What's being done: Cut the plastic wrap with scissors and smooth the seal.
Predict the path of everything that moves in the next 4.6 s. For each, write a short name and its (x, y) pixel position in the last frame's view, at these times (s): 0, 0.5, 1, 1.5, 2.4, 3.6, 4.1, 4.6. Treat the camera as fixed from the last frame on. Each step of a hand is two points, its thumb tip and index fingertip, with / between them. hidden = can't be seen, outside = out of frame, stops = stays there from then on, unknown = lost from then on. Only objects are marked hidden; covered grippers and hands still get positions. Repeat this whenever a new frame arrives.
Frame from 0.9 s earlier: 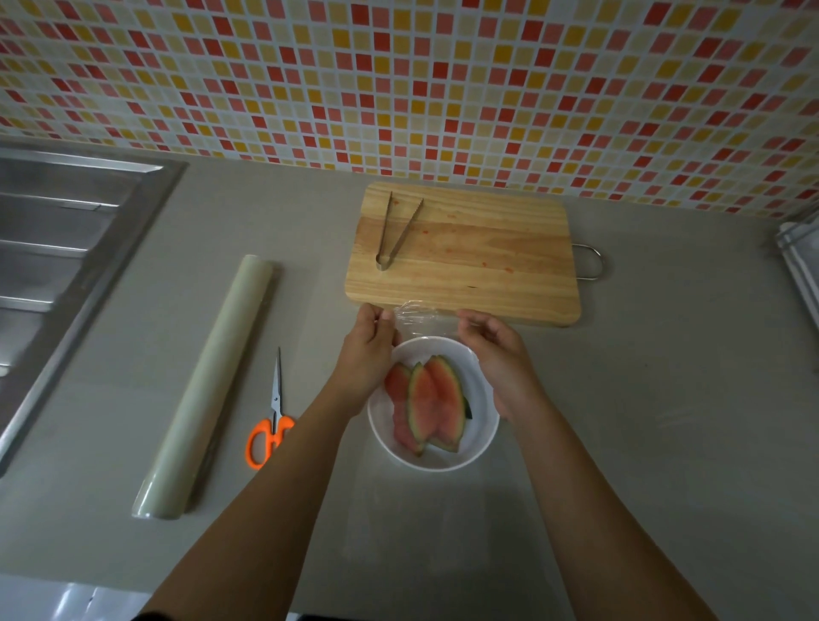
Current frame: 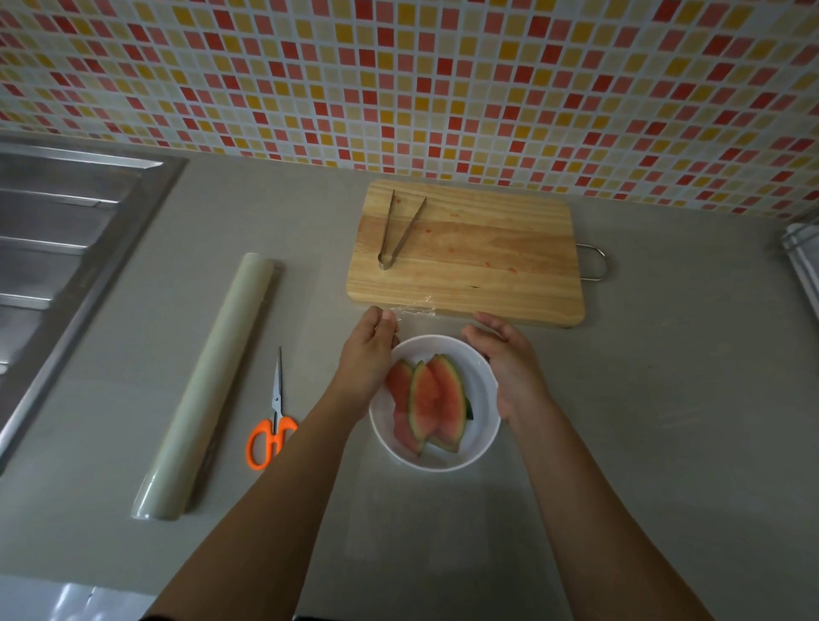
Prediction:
left hand: (389, 312)/(396, 337) (391, 332)/(398, 333) (396, 348)/(409, 350) (350, 313)/(371, 341) (368, 327)/(391, 349) (384, 310)/(394, 348) (350, 321)/(385, 372) (364, 382)/(395, 366)
right hand: (464, 330)/(473, 317) (462, 347)/(465, 330) (464, 354)/(455, 327) (557, 332)/(530, 318) (495, 328)/(454, 328) (492, 356)/(462, 363) (497, 358)/(471, 369) (504, 365)/(476, 363)

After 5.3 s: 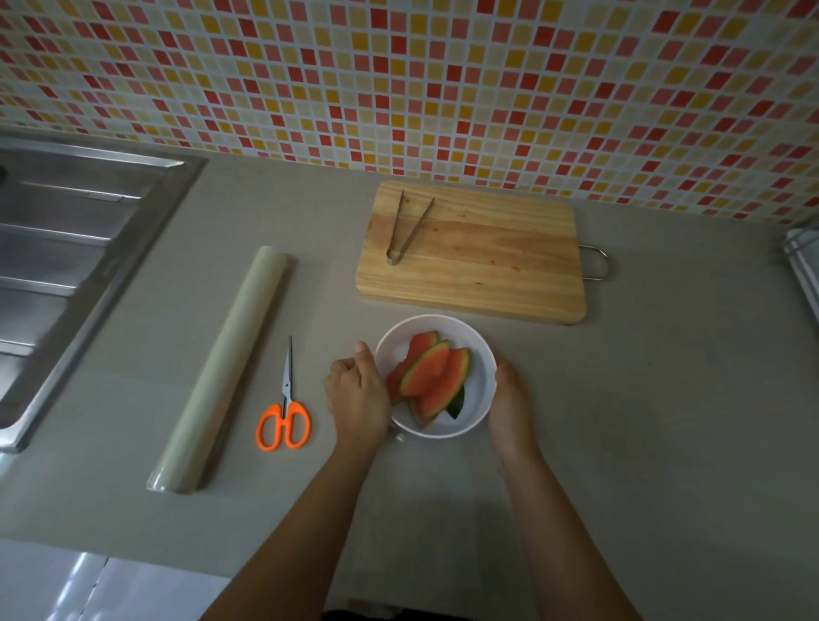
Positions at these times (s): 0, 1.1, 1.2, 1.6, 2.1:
white bowl of watermelon slices: (435, 376) (431, 367) (430, 365) (430, 365) (442, 343)
clear plastic wrap sheet: (435, 376) (431, 368) (430, 366) (429, 366) (441, 344)
left hand: (352, 344)/(364, 365) (356, 344)/(390, 355) (348, 343)/(368, 357) (337, 336)/(379, 358) (365, 306)/(404, 322)
right hand: (491, 368)/(470, 369) (512, 344)/(452, 345) (514, 345)/(452, 343) (523, 339)/(455, 351) (531, 335)/(474, 351)

